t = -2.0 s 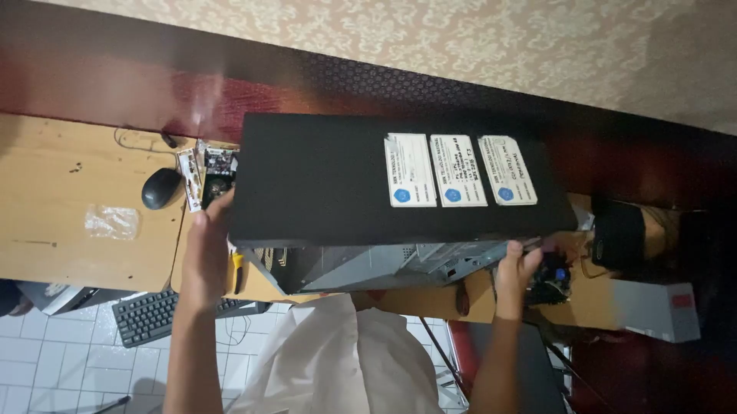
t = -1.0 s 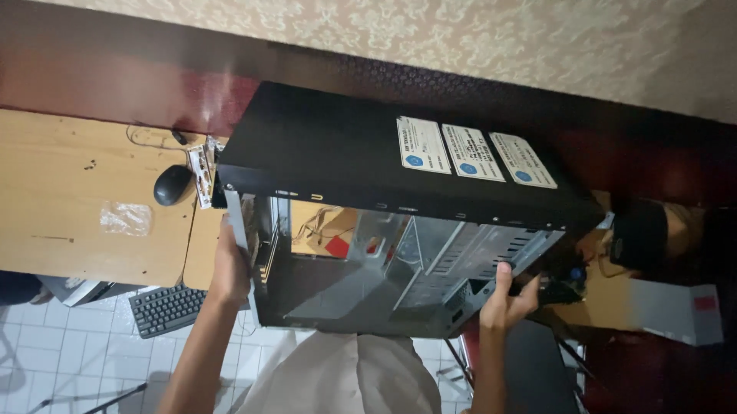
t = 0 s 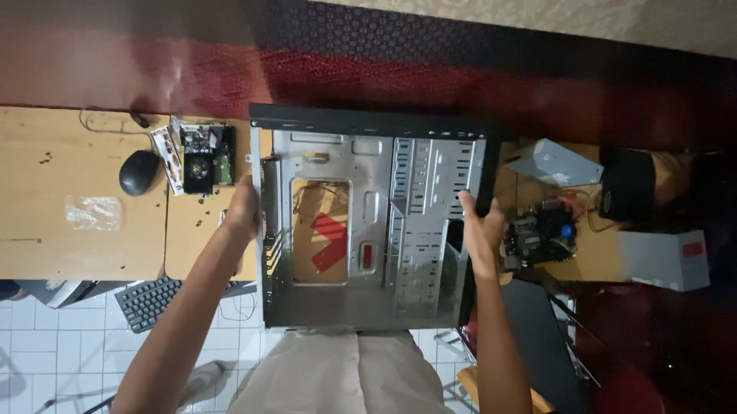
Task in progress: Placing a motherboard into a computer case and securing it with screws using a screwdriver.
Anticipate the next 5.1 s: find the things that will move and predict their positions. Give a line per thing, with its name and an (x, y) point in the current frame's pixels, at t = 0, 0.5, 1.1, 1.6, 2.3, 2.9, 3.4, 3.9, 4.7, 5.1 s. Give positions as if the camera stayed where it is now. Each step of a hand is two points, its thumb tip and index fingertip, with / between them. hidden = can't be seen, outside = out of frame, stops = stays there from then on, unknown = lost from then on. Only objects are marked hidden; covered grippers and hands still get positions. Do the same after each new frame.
metal I/O shield plate: (168, 160) (168, 160) (168, 160) (168, 160) (168, 160) (168, 160) (166, 152) (138, 173) (328, 179) (324, 208)
left hand: (254, 163)/(269, 176) (262, 168)/(277, 179) (238, 261)/(246, 262) (234, 241)/(234, 233) (374, 215)/(379, 206) (184, 194)/(175, 186) (196, 194)/(179, 180) (167, 205)/(158, 205) (313, 229)/(309, 220) (304, 244)/(300, 236)
right hand: (461, 192)/(476, 198) (457, 187)/(475, 193) (544, 229)/(582, 224) (572, 245)/(552, 243) (580, 235)/(561, 226) (565, 256)/(567, 255) unknown

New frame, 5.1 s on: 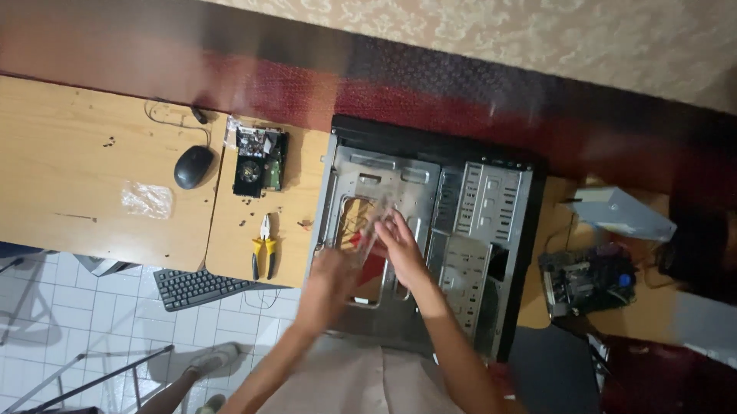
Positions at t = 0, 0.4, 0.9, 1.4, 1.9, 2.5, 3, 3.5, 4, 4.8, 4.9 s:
metal I/O shield plate: (373, 231) (340, 221) (332, 217) (333, 219) (333, 213) (332, 198) (332, 197) (334, 199) (333, 196) hidden hidden
left hand: (349, 266)/(346, 257) (295, 212)/(306, 214) (312, 199)/(327, 205) (312, 201)/(325, 209) (318, 185)/(319, 195) (316, 163)/(335, 178) (316, 167)/(330, 181) (319, 170)/(337, 186) (317, 160)/(334, 169) stops
right hand: (376, 222)/(386, 205) (344, 209)/(356, 198) (333, 204)/(337, 196) (334, 220)/(334, 196) (333, 208)/(335, 190) (330, 204)/(338, 168) (330, 199)/(338, 176) (329, 204)/(336, 175) (340, 194)/(338, 173) (329, 185)/(328, 164) (330, 180)/(328, 163)

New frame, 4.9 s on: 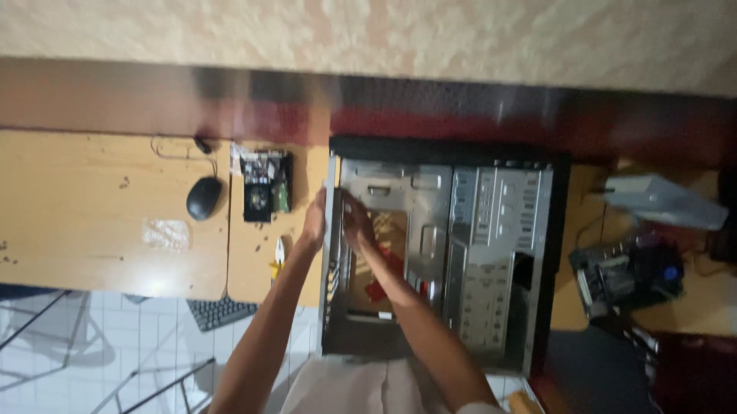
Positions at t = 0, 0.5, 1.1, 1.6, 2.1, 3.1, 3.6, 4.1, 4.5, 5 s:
left hand: (324, 183)/(340, 191) (326, 185)/(344, 195) (325, 185)/(335, 193) (329, 188)/(339, 194) (325, 191)/(335, 193) (320, 228)/(334, 231) (321, 245)/(332, 251) (320, 245)/(332, 248) (322, 243)/(333, 251) (317, 206)/(327, 197)
right hand: (337, 202)/(333, 184) (346, 187)/(339, 185) (352, 185)/(351, 191) (344, 193)/(335, 190) (341, 206)/(347, 193) (339, 230)/(339, 229) (342, 259)/(341, 242) (342, 260)/(334, 253) (343, 261)/(336, 253) (352, 203)/(350, 190)

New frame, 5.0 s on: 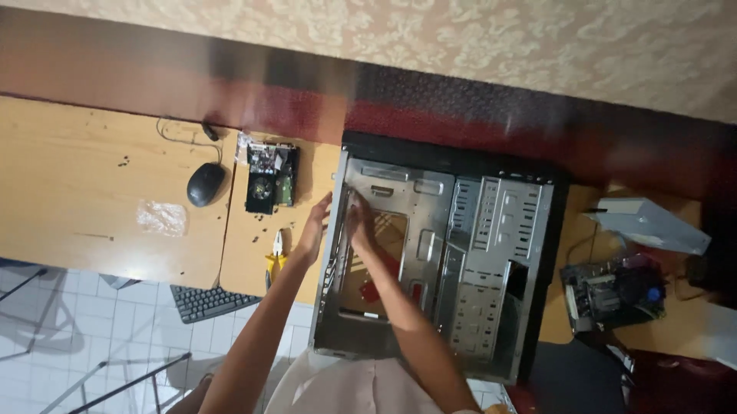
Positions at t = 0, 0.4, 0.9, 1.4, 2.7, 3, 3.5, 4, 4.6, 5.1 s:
metal I/O shield plate: hidden hidden hidden hidden hidden hidden (353, 238) (353, 245) (377, 268) (370, 239)
left hand: (323, 204)/(331, 197) (330, 191)/(340, 192) (330, 191)/(340, 192) (331, 185)/(342, 187) (327, 201)/(335, 207) (325, 197)/(333, 203) (297, 211)/(306, 208) (319, 221)/(327, 223) (385, 253)/(393, 256) (376, 282)/(369, 249)
right hand: (354, 205)/(354, 192) (346, 208)/(345, 189) (353, 200)/(350, 188) (356, 198)/(351, 191) (351, 199)/(351, 200) (350, 199)/(347, 200) (365, 212)/(360, 205) (359, 219)/(357, 218) (385, 289)/(388, 273) (378, 237)/(376, 229)

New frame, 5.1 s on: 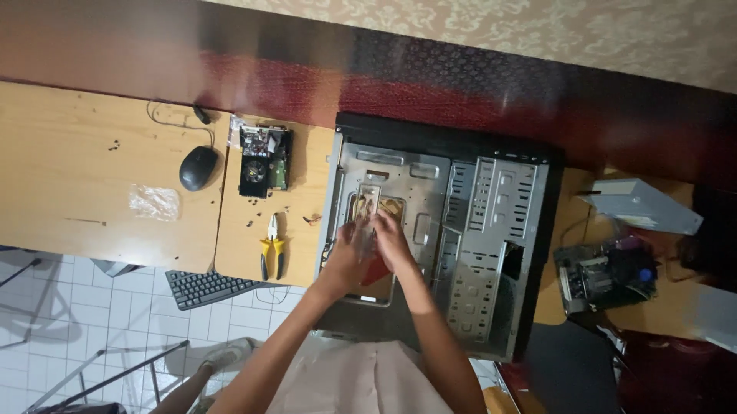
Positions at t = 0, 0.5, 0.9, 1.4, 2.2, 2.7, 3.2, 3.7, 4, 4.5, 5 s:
metal I/O shield plate: (365, 216) (344, 208) (342, 209) (343, 207) (340, 206) (341, 200) (338, 203) (341, 204) stops
left hand: (372, 259)/(364, 226) (322, 195)/(326, 204) (325, 195)/(334, 206) (328, 188)/(332, 203) (329, 186)/(339, 200) (329, 169)/(339, 179) (325, 174)/(334, 175) (332, 175)/(342, 189) (323, 177)/(330, 172) (324, 179)/(332, 179) (328, 183)/(338, 191)
right hand: (373, 214)/(371, 207) (342, 206)/(341, 201) (341, 204)/(339, 206) (343, 202)/(338, 206) (341, 205)/(342, 191) (344, 187)/(343, 174) (342, 182)/(342, 174) (344, 187)/(346, 174) (345, 191)/(342, 174) (340, 195)/(342, 175) (346, 183)/(346, 179)

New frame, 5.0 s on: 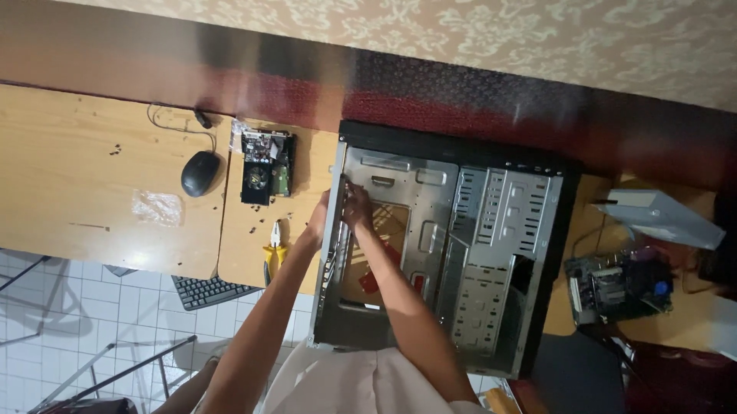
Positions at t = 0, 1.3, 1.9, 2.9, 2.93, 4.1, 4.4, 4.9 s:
left hand: (328, 184)/(338, 192) (318, 219)/(331, 228) (322, 216)/(338, 229) (315, 215)/(326, 227) (314, 215)/(325, 227) (323, 193)/(331, 197) (323, 158)/(339, 173) (326, 166)/(337, 174)
right hand: (347, 184)/(346, 180) (333, 225)/(334, 215) (332, 229)/(333, 224) (335, 226)/(341, 208) (335, 228)/(342, 205) (333, 192)/(338, 183) (328, 240)/(339, 168) (333, 218)/(337, 161)

